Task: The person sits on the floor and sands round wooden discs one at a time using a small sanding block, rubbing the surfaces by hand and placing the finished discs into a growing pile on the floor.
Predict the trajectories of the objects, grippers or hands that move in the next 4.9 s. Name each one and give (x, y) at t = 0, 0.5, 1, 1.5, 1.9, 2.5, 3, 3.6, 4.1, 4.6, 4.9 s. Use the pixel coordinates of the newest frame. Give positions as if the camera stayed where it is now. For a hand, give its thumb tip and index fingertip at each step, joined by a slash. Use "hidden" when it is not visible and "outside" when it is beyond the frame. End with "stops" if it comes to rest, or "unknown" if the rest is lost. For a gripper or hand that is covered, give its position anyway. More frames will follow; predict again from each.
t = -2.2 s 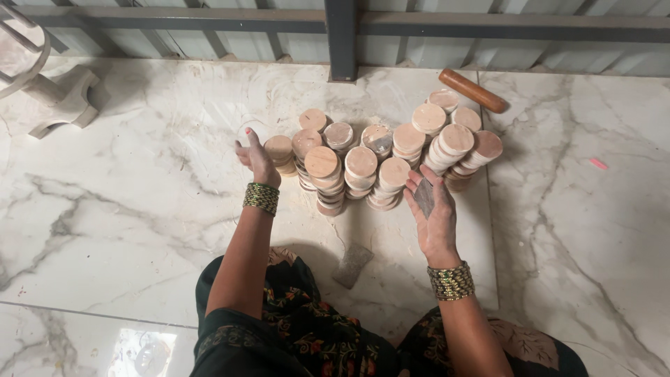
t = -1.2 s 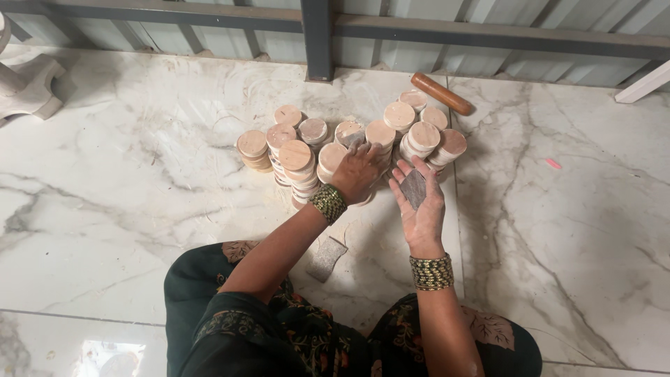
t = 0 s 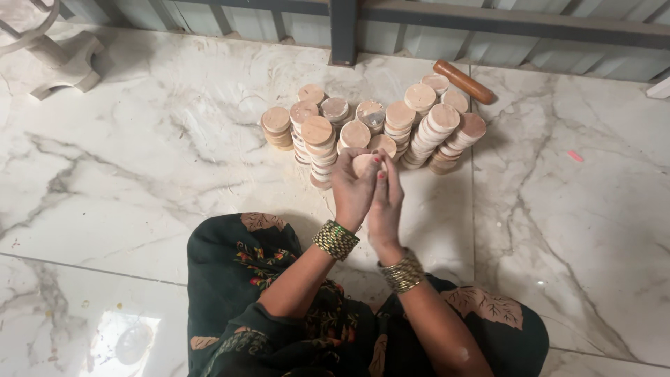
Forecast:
small grey sandpaper piece: hidden hidden hidden hidden hidden hidden hidden (407, 179) (424, 178) (430, 178) (437, 177)
pale round wooden disc: (364, 165) (372, 158) (365, 163) (362, 169) (360, 165) (344, 166) (355, 167) (289, 148) (276, 119) stops
left hand: (375, 157)/(370, 153) (376, 148)/(375, 148) (368, 154)/(365, 157) (363, 161)/(366, 163) (362, 158)/(360, 157) (352, 156)/(346, 154) (361, 157)/(359, 160) (283, 153)/(276, 142) (265, 124)/(260, 120) (325, 139)/(315, 124) (389, 175)/(399, 160)
right hand: (383, 169)/(378, 151) (387, 172)/(390, 151) (384, 174)/(377, 155) (385, 171)/(375, 155) (380, 174)/(373, 157) (358, 181)/(362, 159) (379, 172)/(373, 156) (422, 159)/(402, 151) (439, 160)/(423, 150) (451, 159)/(433, 148) (460, 160)/(443, 147)

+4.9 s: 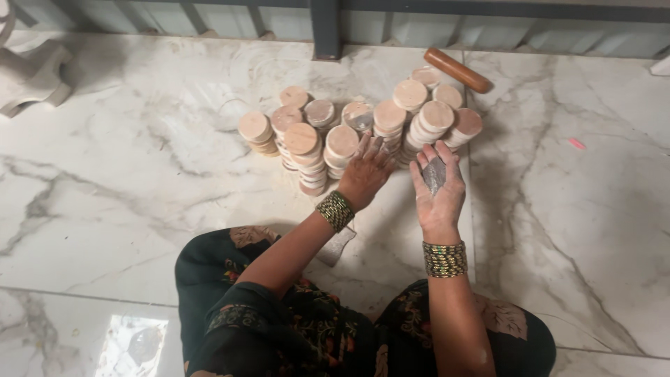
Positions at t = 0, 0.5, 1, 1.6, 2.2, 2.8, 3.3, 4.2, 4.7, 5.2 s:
small grey sandpaper piece: (433, 175) (433, 174) (407, 168) (379, 169) hidden hidden hidden hidden hidden hidden
pinkish round wooden disc: (377, 159) (386, 173) (395, 186) (373, 193) (365, 199) (340, 173) (363, 166) (358, 194) (364, 190) (373, 204)
left hand: (383, 174)/(392, 158) (381, 166)/(388, 155) (389, 179)/(396, 168) (384, 183)/(382, 178) (372, 188)/(371, 182) (349, 164)/(343, 155) (370, 154)/(368, 154) (365, 185)/(363, 179) (370, 185)/(367, 184) (376, 188)/(372, 173)
right hand: (456, 156)/(438, 142) (459, 155)/(438, 141) (419, 153)/(402, 145) (396, 161)/(376, 145) (381, 164)/(355, 156) (359, 181)/(346, 157) (388, 176)/(379, 153) (380, 170)/(363, 159) (385, 170)/(371, 156) (386, 164)/(366, 154)

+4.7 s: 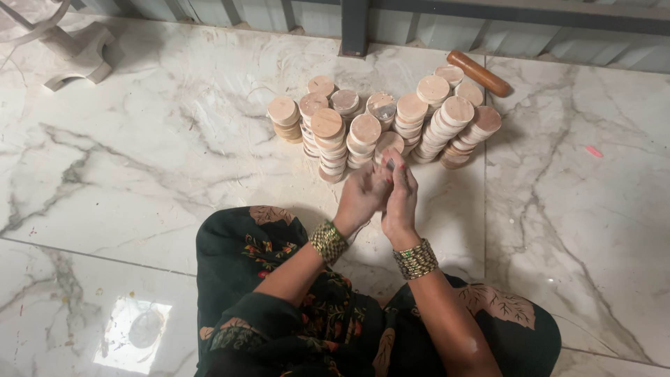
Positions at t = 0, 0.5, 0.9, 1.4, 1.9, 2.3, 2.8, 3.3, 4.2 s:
small grey sandpaper piece: hidden hidden hidden hidden (424, 168) (426, 173) (434, 171) (425, 175) (408, 183)
pinkish round wooden disc: (383, 176) (388, 191) (375, 177) (375, 180) (281, 130) (277, 106) stops
round wooden disc: (389, 145) (389, 145) (389, 145) (389, 145) (389, 145) (389, 145) (389, 145) (390, 148) (388, 200)
left hand: (386, 176)/(384, 175) (392, 181)/(389, 166) (383, 173)/(382, 168) (379, 169)/(379, 169) (278, 137)/(271, 127) (272, 121)/(268, 110) (266, 121)/(262, 118) (254, 122)/(241, 120) (394, 195)/(391, 186)
right hand: (403, 162)/(389, 150) (405, 156)/(385, 146) (397, 161)/(385, 146) (395, 163)/(382, 148) (443, 150)/(422, 140) (446, 154)/(426, 144) (453, 154)/(437, 145) (386, 166)/(401, 149) (396, 171)/(383, 166)

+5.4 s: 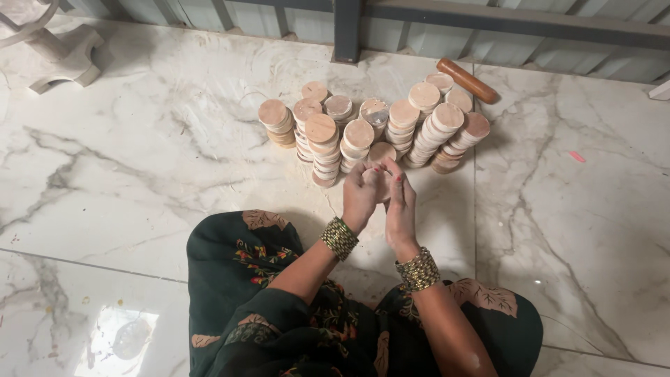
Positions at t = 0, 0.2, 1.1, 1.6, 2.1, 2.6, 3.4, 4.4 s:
small grey sandpaper piece: (398, 187) (397, 187) (402, 190) (433, 191) (438, 194) (437, 196) (407, 184) hidden
round wooden disc: (378, 185) (393, 207) (390, 203) (342, 107) (339, 111) stops
round wooden disc: (382, 154) (382, 154) (382, 154) (382, 154) (382, 154) (381, 156) (398, 202) (385, 191)
left hand: (378, 174)/(383, 172) (395, 201)/(397, 192) (386, 191)/(384, 182) (333, 100)/(334, 92) (381, 143)/(384, 134) (387, 170)/(391, 158) (407, 198)/(402, 194) (388, 187)/(390, 185)
right hand: (400, 174)/(385, 162) (410, 172)/(386, 168) (418, 168)/(393, 161) (460, 175)/(437, 164) (464, 179)/(441, 168) (464, 182)/(441, 169) (422, 170)/(405, 163) (405, 177)/(388, 170)

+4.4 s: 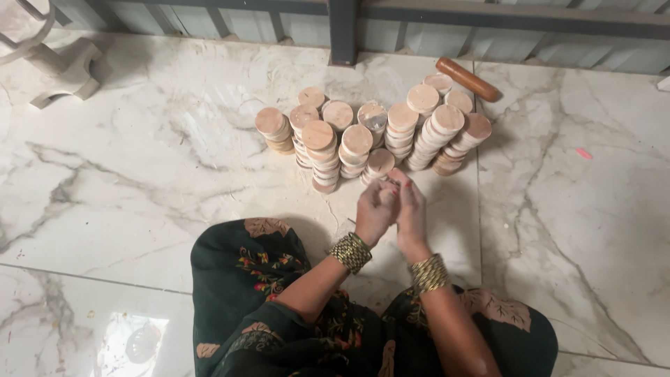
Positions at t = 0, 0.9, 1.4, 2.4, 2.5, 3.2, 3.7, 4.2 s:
small grey sandpaper piece: hidden hidden (375, 206) (372, 184) (374, 179) (385, 183) (394, 190) (403, 197)
round wooden disc: (386, 196) (379, 193) (363, 184) (338, 115) stops
round wooden disc with dark mark: (380, 161) (380, 161) (380, 161) (380, 161) (380, 161) hidden hidden (379, 187)
left hand: (390, 191)/(391, 188) (383, 188)/(382, 188) (357, 169)/(356, 165) (359, 136)/(361, 127) (358, 140)/(361, 130) (363, 130)/(368, 114) (383, 179)/(385, 168) (386, 174)/(386, 177)
right hand: (407, 180)/(389, 173) (398, 184)/(387, 171) (391, 184)/(375, 171) (384, 165)/(364, 166) (387, 159)/(367, 160) (399, 164)/(382, 163) (378, 174)/(389, 166) (388, 204)/(389, 187)

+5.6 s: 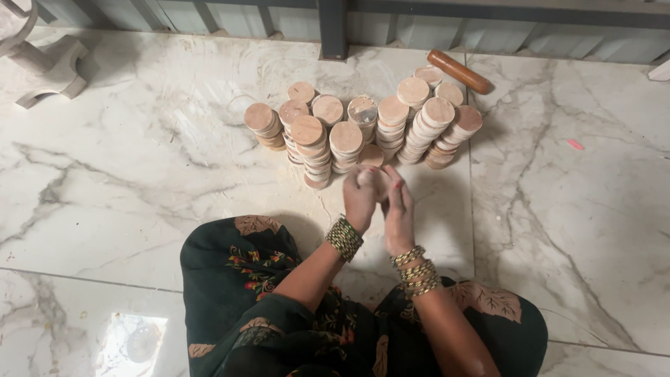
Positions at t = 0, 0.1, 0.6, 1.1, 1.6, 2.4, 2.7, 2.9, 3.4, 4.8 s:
small grey sandpaper piece: hidden hidden hidden hidden (408, 194) (409, 197) (409, 192) (398, 184) (399, 183) (388, 169)
round wooden disc with dark mark: (374, 183) (374, 185) (365, 193) (372, 189) (327, 200) (284, 178) stops
left hand: (371, 174)/(373, 172) (371, 175)/(374, 173) (366, 178)/(365, 181) (370, 176)/(373, 178) (315, 187)/(321, 185) (323, 198)/(322, 194) (364, 196)/(350, 172) (362, 193)/(349, 171) (373, 191)/(356, 169) (355, 167)/(352, 166)
right hand: (399, 182)/(385, 170) (399, 182)/(383, 173) (383, 188)/(377, 176) (393, 182)/(380, 174) (422, 175)/(403, 170) (421, 181)/(409, 177) (404, 184)/(399, 180) (392, 175)/(386, 170) (392, 174)/(385, 169) (374, 160)/(374, 149)

